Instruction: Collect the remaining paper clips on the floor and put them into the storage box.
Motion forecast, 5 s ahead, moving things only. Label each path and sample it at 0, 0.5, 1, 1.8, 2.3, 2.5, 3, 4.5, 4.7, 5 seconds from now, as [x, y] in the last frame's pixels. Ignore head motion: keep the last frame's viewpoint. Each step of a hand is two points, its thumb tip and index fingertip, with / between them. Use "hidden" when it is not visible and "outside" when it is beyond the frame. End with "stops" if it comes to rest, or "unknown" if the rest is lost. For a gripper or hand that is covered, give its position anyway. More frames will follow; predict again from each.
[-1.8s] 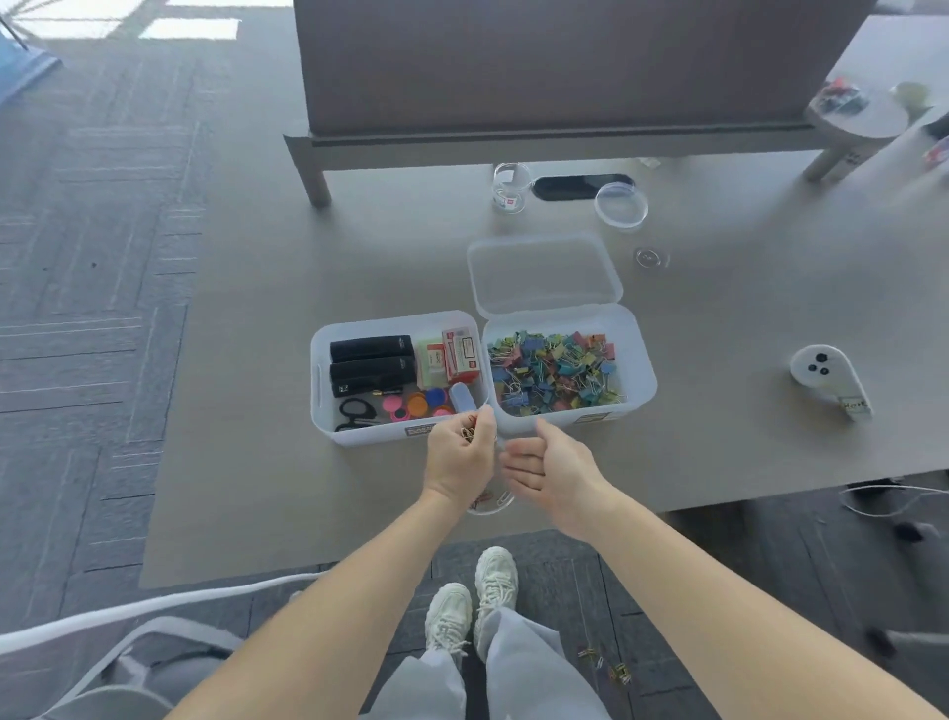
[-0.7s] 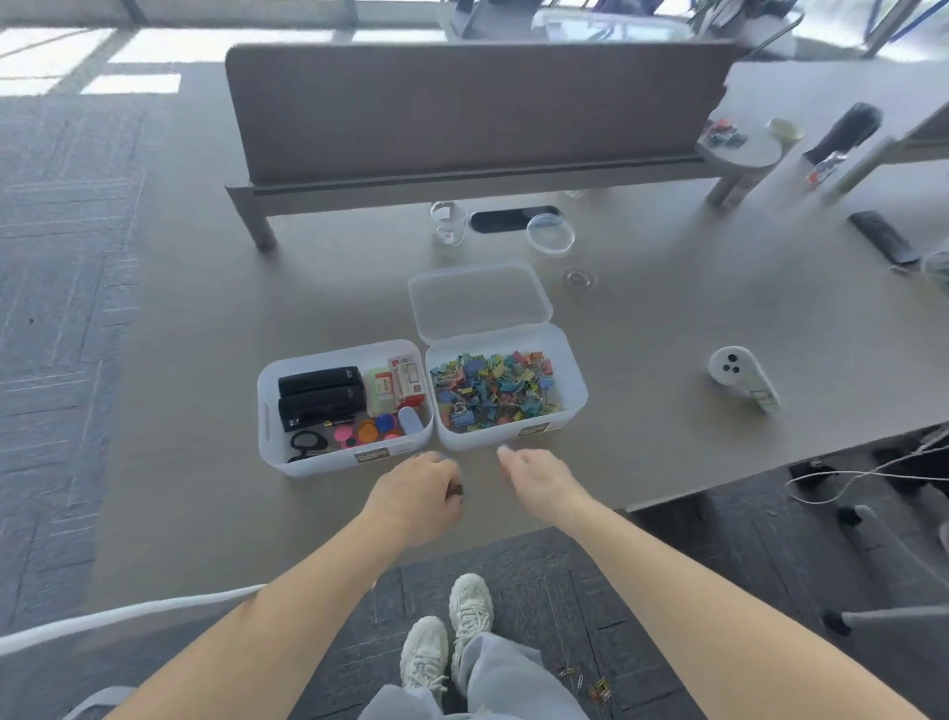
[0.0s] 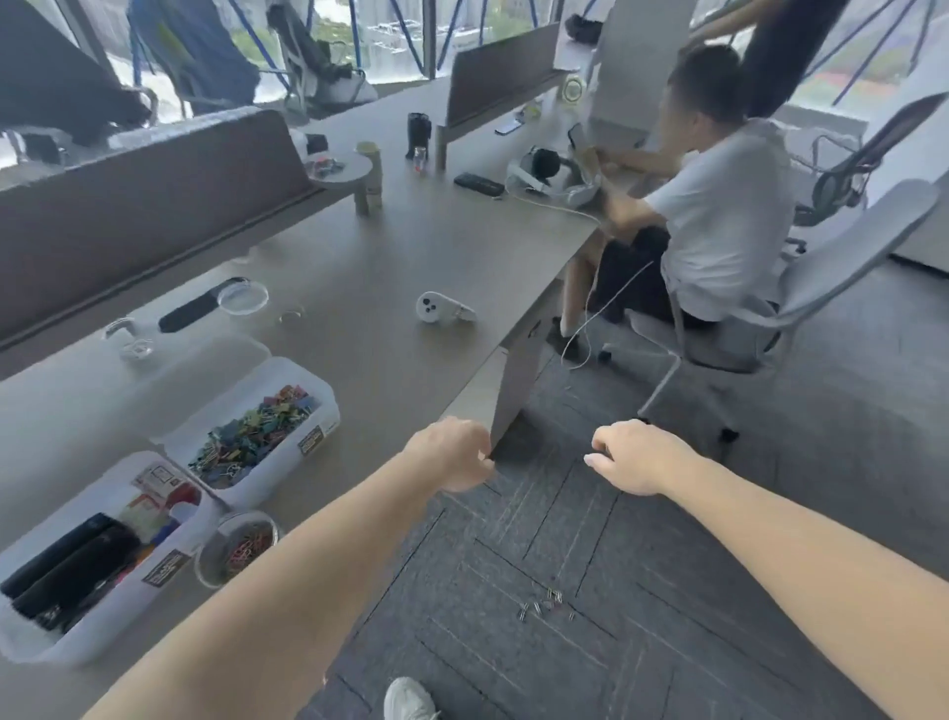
left hand: [490, 460]/[489, 452] [616, 540]/[613, 544] [575, 622]/[572, 624] [517, 673]/[516, 669] [526, 608]/[519, 597] [532, 610]/[514, 598] [527, 612]/[524, 612] [530, 606]/[529, 601] stops
right hand: [587, 454]/[601, 457] [789, 607]/[799, 600] [647, 674]/[659, 671] [583, 709]/[597, 712] [570, 613]/[579, 623] [567, 614]/[578, 626] [569, 613]/[572, 621] [572, 603]/[574, 605] [560, 598]/[569, 599] [555, 600]/[563, 604]

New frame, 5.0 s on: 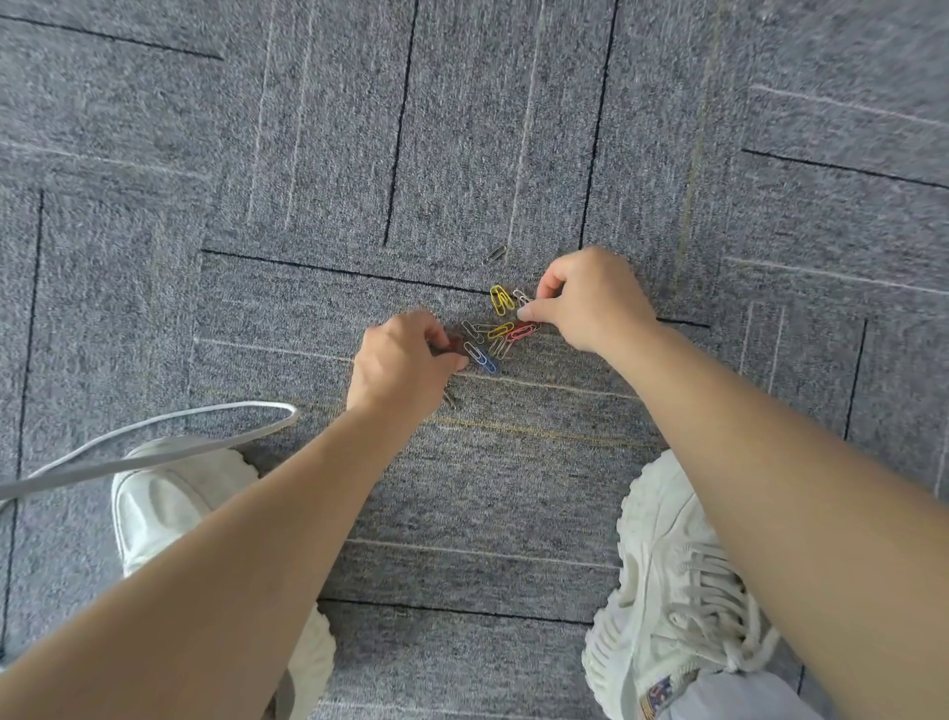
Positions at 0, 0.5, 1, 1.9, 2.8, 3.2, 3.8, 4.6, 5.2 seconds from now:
small bunch of colored paper clips: hidden hidden hidden [448, 339] [480, 330] [493, 326] [492, 329] hidden hidden
small bunch of colored paper clips: [520, 306] [598, 293] [559, 271] hidden [610, 314] [527, 328] [611, 310] [592, 298] [578, 290]
left hand: [465, 351]/[444, 349] [452, 340]/[454, 326] [491, 357]/[458, 322] [467, 321]/[458, 320] [501, 348]/[485, 344] [484, 343]/[482, 353] [515, 335]/[485, 322] [461, 334]/[461, 325] [466, 335]/[444, 331]
right hand: [517, 307]/[543, 308] [615, 292]/[597, 285] [528, 297]/[551, 269] [538, 276]/[550, 303] [610, 306]/[599, 296] [510, 349]/[517, 318] [589, 300]/[609, 299] [500, 306]/[511, 302] [584, 302]/[625, 298]

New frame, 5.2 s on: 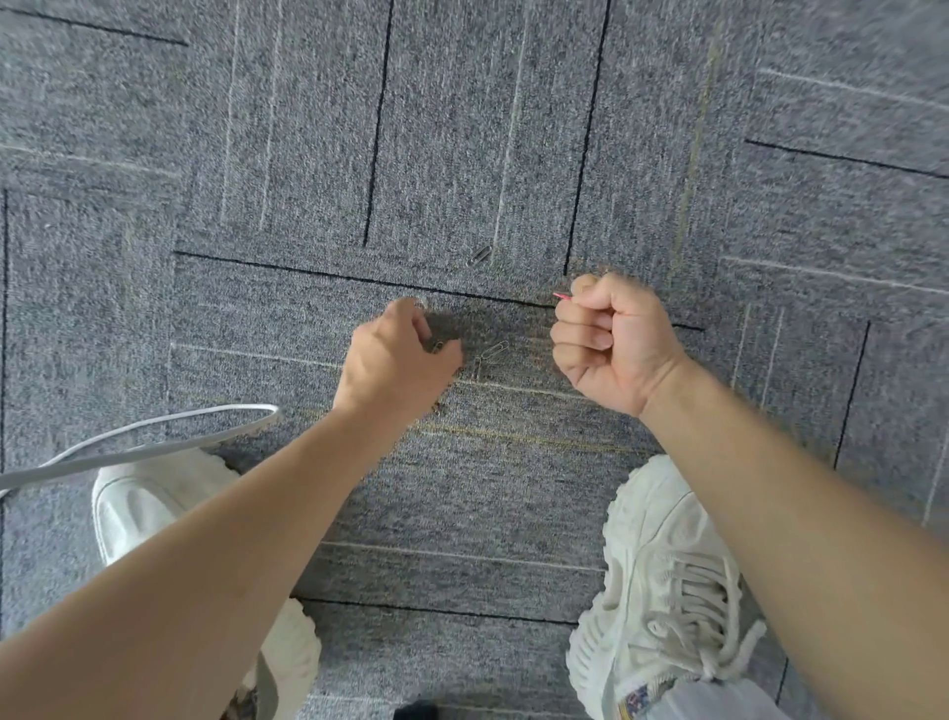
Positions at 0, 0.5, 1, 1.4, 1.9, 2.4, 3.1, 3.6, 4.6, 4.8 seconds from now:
small bunch of colored paper clips: [565, 295] [568, 312] hidden hidden hidden [551, 319] [558, 356] [585, 330] hidden hidden
left hand: [450, 339]/[428, 335] [440, 352]/[443, 359] [505, 256]/[470, 243] [481, 267]/[477, 280] [457, 323]/[459, 320] [452, 400]/[443, 365] [404, 370]/[417, 370] [464, 349]/[444, 355] [395, 280]/[372, 298] unknown
right hand: [571, 308]/[613, 306] [572, 309]/[554, 300] [603, 199]/[600, 232] [587, 211]/[589, 231] [573, 216]/[579, 215] [507, 290]/[541, 307] [541, 354]/[552, 343] [578, 286]/[588, 310] [517, 252]/[553, 288] unknown

